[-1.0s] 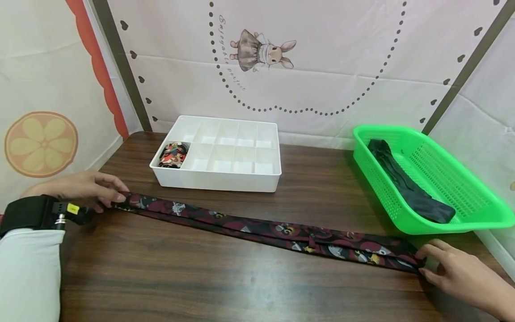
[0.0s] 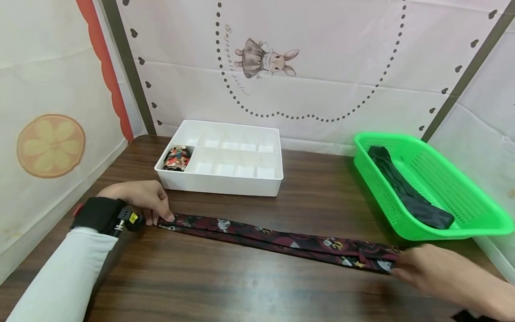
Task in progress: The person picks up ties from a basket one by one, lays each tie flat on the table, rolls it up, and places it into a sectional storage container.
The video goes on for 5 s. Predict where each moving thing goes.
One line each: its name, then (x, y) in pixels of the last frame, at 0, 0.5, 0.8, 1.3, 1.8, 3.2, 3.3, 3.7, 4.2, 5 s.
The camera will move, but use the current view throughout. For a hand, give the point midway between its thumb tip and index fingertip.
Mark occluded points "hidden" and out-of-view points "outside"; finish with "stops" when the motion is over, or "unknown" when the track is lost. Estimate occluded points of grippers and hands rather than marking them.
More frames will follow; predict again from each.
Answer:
dark red and black patterned tie: (298, 244) (338, 248) (323, 249) (325, 251) (325, 252) (327, 251) stops
right hand: (380, 270) (198, 220) (166, 210) (163, 207) (163, 214) (171, 218) (172, 216) stops

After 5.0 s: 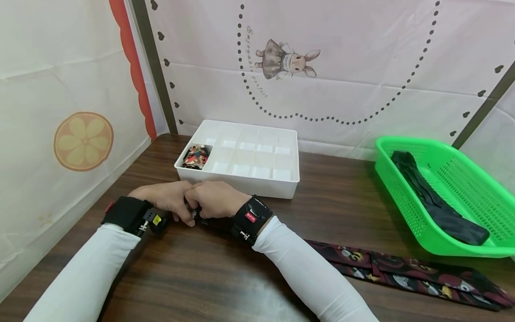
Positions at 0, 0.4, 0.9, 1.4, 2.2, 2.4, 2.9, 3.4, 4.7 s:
right hand: (190, 210) (194, 211) (192, 215) (194, 213) (195, 213) (194, 214) (193, 214) (198, 212) (201, 211)

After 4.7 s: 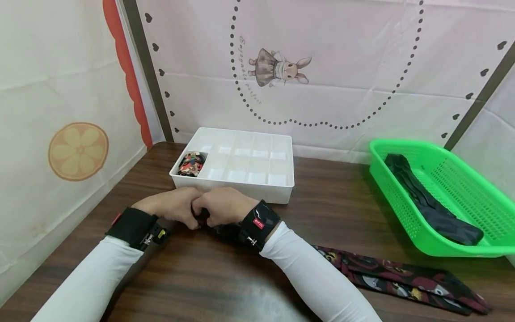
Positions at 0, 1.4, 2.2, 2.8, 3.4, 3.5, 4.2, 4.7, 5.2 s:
left hand: (192, 221) (193, 221) (200, 220) (196, 222) (196, 224) (197, 224) (201, 224) stops

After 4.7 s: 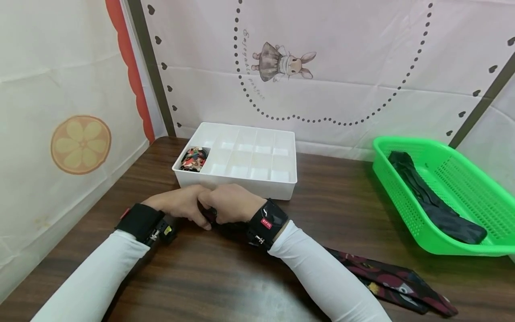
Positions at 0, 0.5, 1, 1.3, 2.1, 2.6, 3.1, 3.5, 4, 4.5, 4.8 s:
dark red and black patterned tie: (340, 258) (341, 259) (231, 232) (228, 232) stops

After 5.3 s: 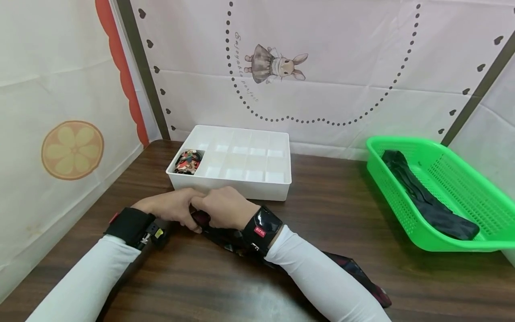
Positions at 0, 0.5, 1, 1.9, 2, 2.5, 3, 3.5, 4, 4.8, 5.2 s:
dark red and black patterned tie: (222, 236) (220, 234) (218, 234) (216, 230) (216, 230) (214, 224) (209, 220) stops

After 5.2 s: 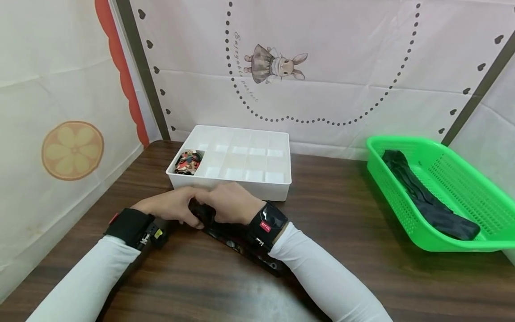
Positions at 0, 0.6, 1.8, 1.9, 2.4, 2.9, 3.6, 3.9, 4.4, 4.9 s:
dark red and black patterned tie: (207, 218) (208, 218) (210, 220) (208, 219) (208, 218) (208, 219) (209, 218) (210, 216) (214, 216) (219, 215)
left hand: (198, 218) (199, 219) (199, 215) (200, 215) (198, 217) (199, 219) (198, 215) (201, 215) (202, 217) (204, 208)
right hand: (200, 210) (203, 210) (201, 213) (202, 212) (200, 217) (201, 213) (201, 210) (208, 212) (210, 210) (221, 210)

